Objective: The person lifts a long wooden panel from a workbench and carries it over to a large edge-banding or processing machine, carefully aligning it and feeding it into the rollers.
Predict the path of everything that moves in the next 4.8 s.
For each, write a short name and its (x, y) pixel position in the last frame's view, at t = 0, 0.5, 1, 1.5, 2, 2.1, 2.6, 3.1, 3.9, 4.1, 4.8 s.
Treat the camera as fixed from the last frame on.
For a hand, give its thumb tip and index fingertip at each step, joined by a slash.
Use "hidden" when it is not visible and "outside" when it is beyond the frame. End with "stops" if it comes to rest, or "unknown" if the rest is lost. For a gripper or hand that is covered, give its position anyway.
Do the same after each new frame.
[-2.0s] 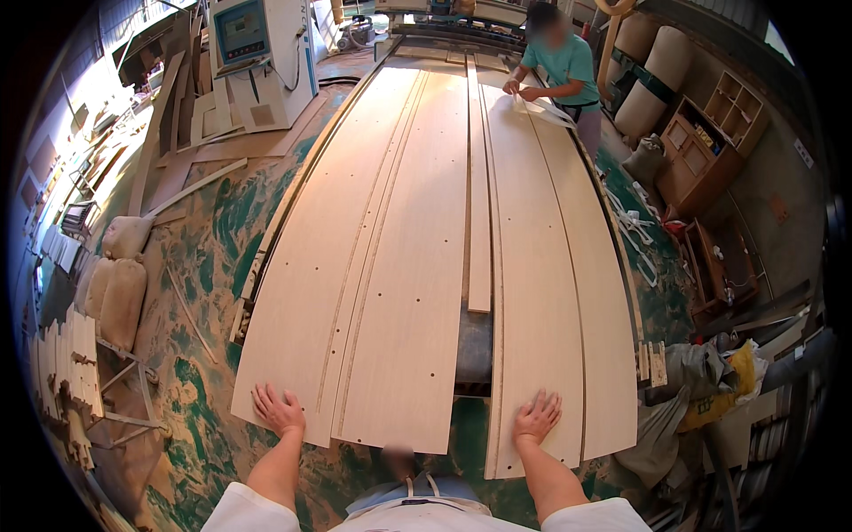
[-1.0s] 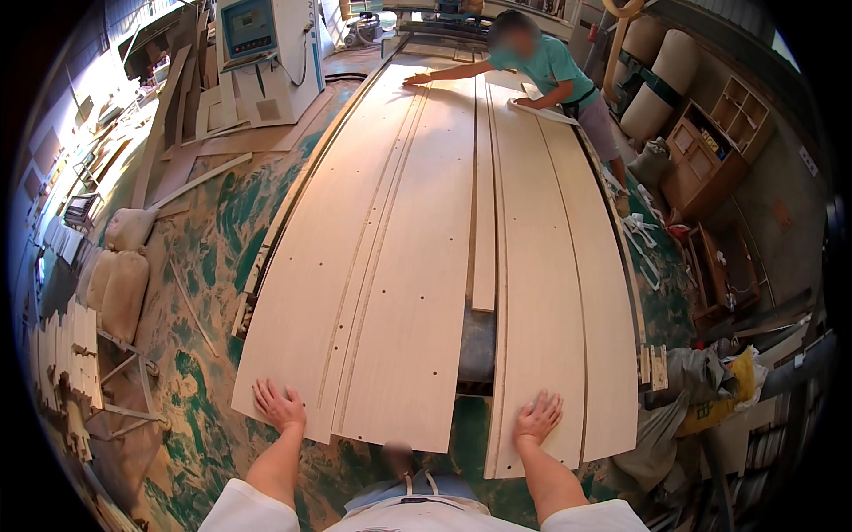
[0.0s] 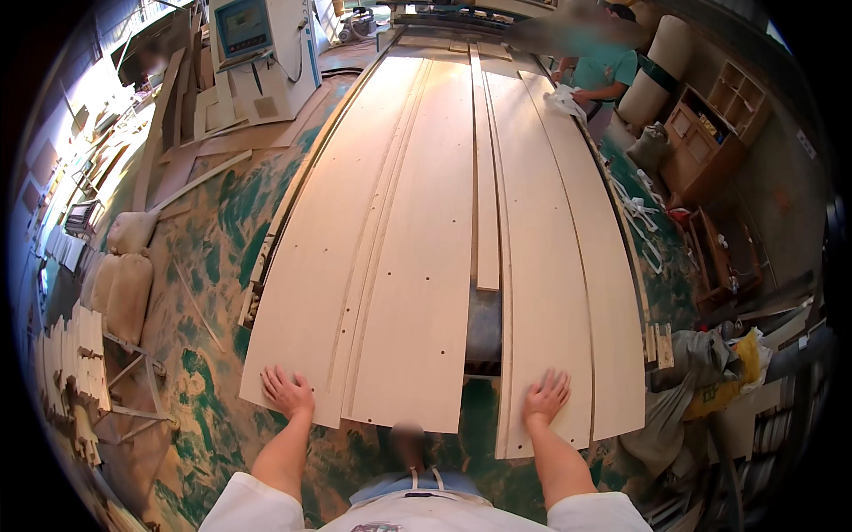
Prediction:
long grooved wooden panel with drilled holes: (423, 223) (423, 223) (419, 216) (428, 221) (390, 234) (387, 238) (348, 229) (361, 206) (345, 233) (350, 240) (366, 239)
left hand: (294, 377)/(276, 367) (295, 376)/(276, 367) (324, 379)/(312, 368) (367, 374)/(370, 380) (303, 386)/(307, 392) (293, 391)/(297, 396) (253, 374)/(256, 377) (269, 333)/(274, 341) (266, 385)/(255, 368) (269, 384)/(259, 371) (311, 410)/(300, 389)
right hand: (539, 383)/(553, 370) (477, 393)/(486, 377) (458, 379)/(446, 388) (477, 384)/(465, 393) (421, 405)/(415, 415) (408, 415)/(405, 423) (360, 405)/(358, 408) (369, 358)/(365, 367) (338, 419)/(357, 416) (345, 416)/(342, 415) (420, 448)/(416, 447)

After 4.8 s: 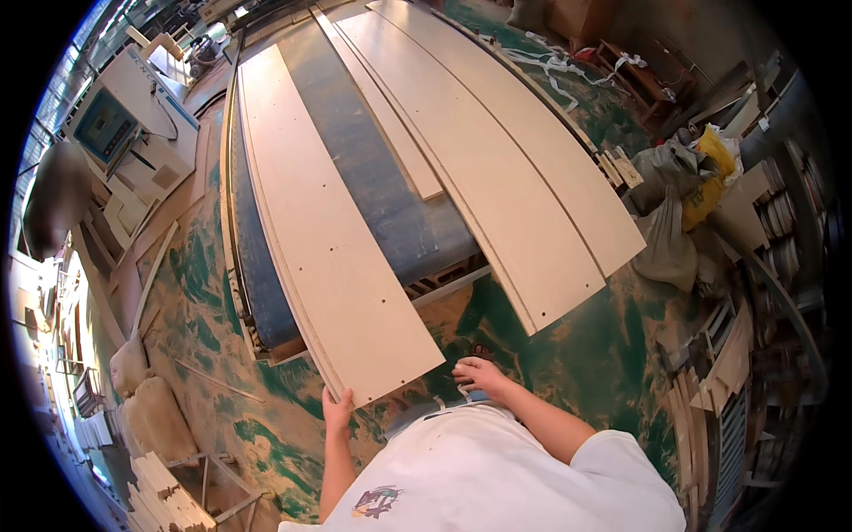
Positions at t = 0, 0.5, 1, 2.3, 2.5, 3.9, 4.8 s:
long grooved wooden panel with drilled holes: (466, 160) (473, 141) (496, 182) (402, 227) (374, 213) (317, 209) (302, 207)
left hand: (352, 389)/(333, 379) (435, 271)/(414, 259) (462, 217)/(469, 229) (382, 274)/(394, 273) (355, 248)/(368, 250) (348, 359)/(322, 362) (475, 268)/(456, 250)
right hand: (459, 364)/(457, 366) (576, 294)/(565, 295) (636, 387)/(621, 381) (604, 429)/(593, 427) (583, 429)/(574, 421) (559, 372)/(553, 378) (609, 279)/(600, 282)

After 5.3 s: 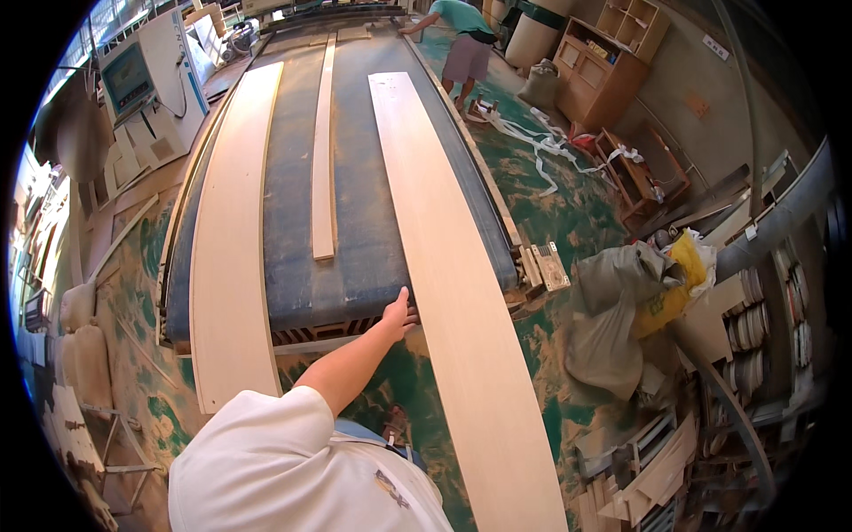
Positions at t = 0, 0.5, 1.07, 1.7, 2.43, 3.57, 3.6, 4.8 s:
long plain wooden panel with white sticker: (455, 286) (443, 325) (260, 345) (215, 374) (164, 280) (167, 265) (169, 265) (223, 281)
left hand: (408, 289)/(413, 301) (397, 290)/(428, 297) (260, 339)/(284, 341) (217, 378)/(213, 369) (228, 370)/(232, 343) (200, 327)/(196, 315) (202, 326)/(201, 316) (196, 339)/(197, 339)
right hand: outside outside outside outside outside (265, 515)/(276, 515) (263, 515)/(274, 514) (252, 440)/(258, 440)

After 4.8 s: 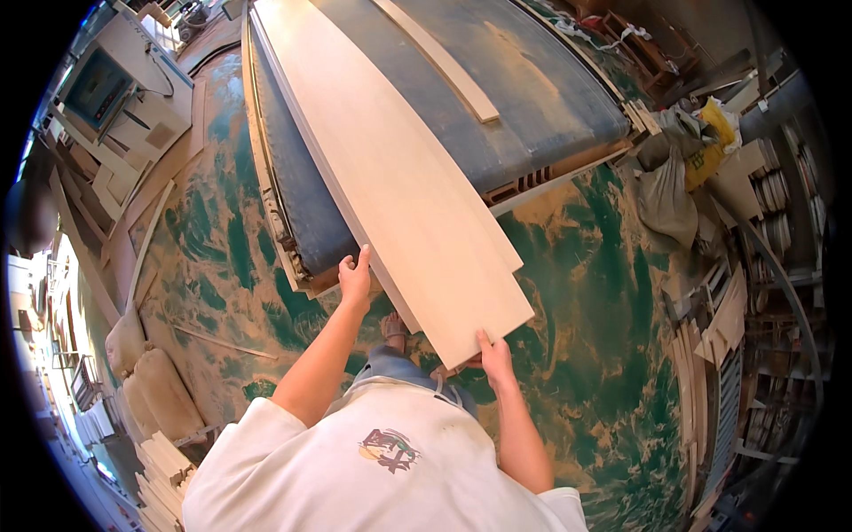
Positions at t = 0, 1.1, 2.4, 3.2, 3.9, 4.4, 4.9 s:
long plain wooden panel with white sticker: (386, 166) (370, 155) (480, 302) (414, 206) (436, 234) (513, 340) (608, 357)
left hand: (366, 247)/(350, 256) (364, 224)/(380, 237) (441, 318)/(441, 323) (391, 342)/(390, 344) (322, 125)/(337, 134) (412, 205)/(424, 218) (599, 300)/(588, 301)
right hand: (481, 331)/(477, 333) (466, 188)/(467, 210) (607, 415)/(597, 426) (546, 291)/(541, 306) (536, 296)/(527, 312) (581, 414)/(569, 425) (603, 484)/(589, 490)

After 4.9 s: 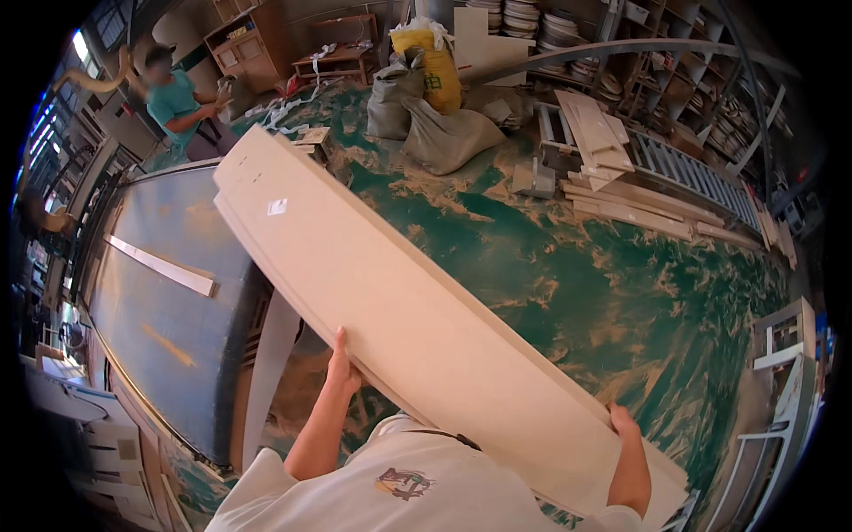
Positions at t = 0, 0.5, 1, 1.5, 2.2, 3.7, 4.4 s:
long plain wooden panel with white sticker: (433, 339) (633, 302) (718, 273) (757, 259) (784, 257) (811, 291) (818, 312)
left hand: (340, 328)/(357, 328) (579, 218)/(577, 234) (702, 215)/(696, 228) (754, 220)/(750, 229) (786, 229)/(781, 237) (815, 282)/(811, 287) (823, 303)/(819, 307)
right hand: (610, 402)/(607, 417) (694, 391)/(686, 403) (745, 374)/(738, 387) (770, 348)/(764, 357) (784, 313)/(780, 316) (809, 302)/(808, 302) (813, 318)/(812, 318)

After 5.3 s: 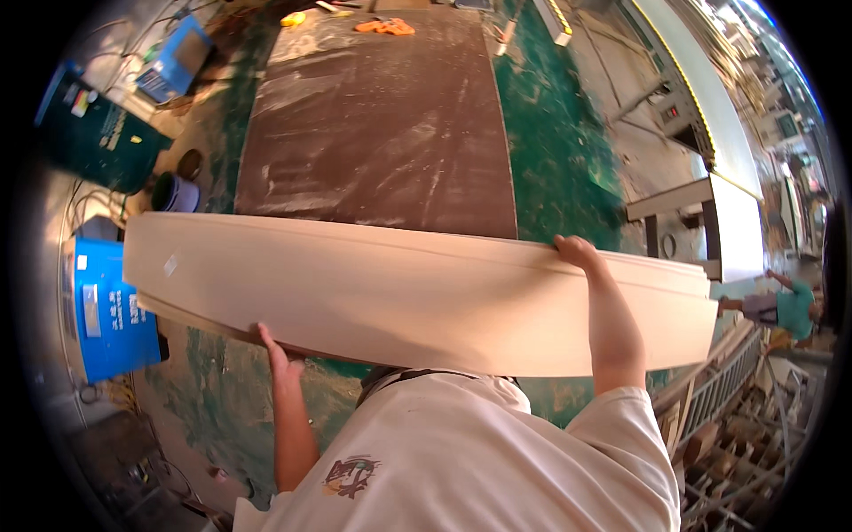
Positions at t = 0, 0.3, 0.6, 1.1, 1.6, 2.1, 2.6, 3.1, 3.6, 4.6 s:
long plain wooden panel with white sticker: (419, 299) (420, 277) (435, 212) (369, 183) (454, 151) (494, 141) (597, 150) (632, 131) (640, 120) (656, 125)
left hand: (257, 325)/(280, 316) (247, 285)/(271, 284) (240, 244)/(245, 262) (223, 228)/(225, 251) (210, 202)/(214, 223) (387, 155)/(371, 155) (551, 121)/(541, 121) (647, 103)/(637, 98) (647, 130)/(639, 130) (669, 155)/(660, 162)
right hand: (557, 247)/(559, 247) (572, 194)/(575, 192) (644, 279)/(641, 295) (607, 217)/(591, 218) (570, 172)/(557, 185) (643, 271)/(634, 272) (676, 183)/(675, 182) (666, 184)/(656, 188) (674, 154)/(666, 157) (672, 83)/(669, 79)

